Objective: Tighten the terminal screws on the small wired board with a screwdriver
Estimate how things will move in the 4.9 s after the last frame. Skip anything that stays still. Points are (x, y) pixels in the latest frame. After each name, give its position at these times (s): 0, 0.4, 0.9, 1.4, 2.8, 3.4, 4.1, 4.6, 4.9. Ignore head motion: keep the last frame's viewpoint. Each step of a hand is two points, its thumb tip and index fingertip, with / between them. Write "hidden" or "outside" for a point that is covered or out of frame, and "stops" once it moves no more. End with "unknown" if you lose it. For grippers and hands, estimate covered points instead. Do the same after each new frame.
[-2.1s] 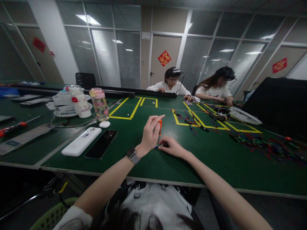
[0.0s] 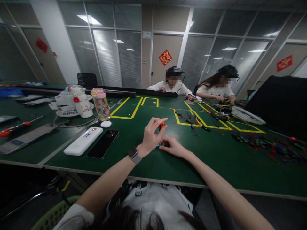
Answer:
left hand: (165, 126)/(167, 120) (160, 126)/(166, 117) (160, 127)/(164, 118) (157, 127)/(161, 117) (162, 130)/(167, 120) (165, 132)/(169, 121) (164, 121)/(167, 116) (168, 125)/(169, 122) (169, 131)/(176, 123)
right hand: (160, 148)/(160, 146) (159, 148)/(160, 146) (159, 148)/(159, 144) (159, 149)/(154, 142) (158, 150)/(154, 143) (163, 151)/(158, 139) (160, 150)/(152, 142) (160, 150)/(151, 143) (159, 149)/(153, 145)

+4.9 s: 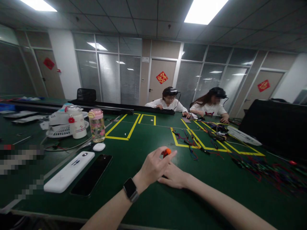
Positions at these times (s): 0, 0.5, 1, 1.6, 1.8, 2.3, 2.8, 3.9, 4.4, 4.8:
orange-handled screwdriver: (166, 155) (160, 154) (160, 152) (159, 153) (159, 152) (157, 154) (158, 155) (159, 154) stops
left hand: (167, 159)/(175, 151) (163, 149)/(165, 142) (160, 146)/(165, 140) (159, 146)/(164, 140) (159, 146)/(164, 140) (161, 147)/(162, 143) (162, 149)/(164, 143) (163, 151)/(165, 144) (162, 150)/(164, 144) (159, 148)/(161, 141)
right hand: (158, 180)/(151, 173) (157, 183)/(147, 170) (157, 184)/(147, 169) (170, 201)/(148, 170) (172, 200)/(149, 171) (165, 198)/(148, 170) (155, 182)/(147, 172) (154, 177)/(151, 173) stops

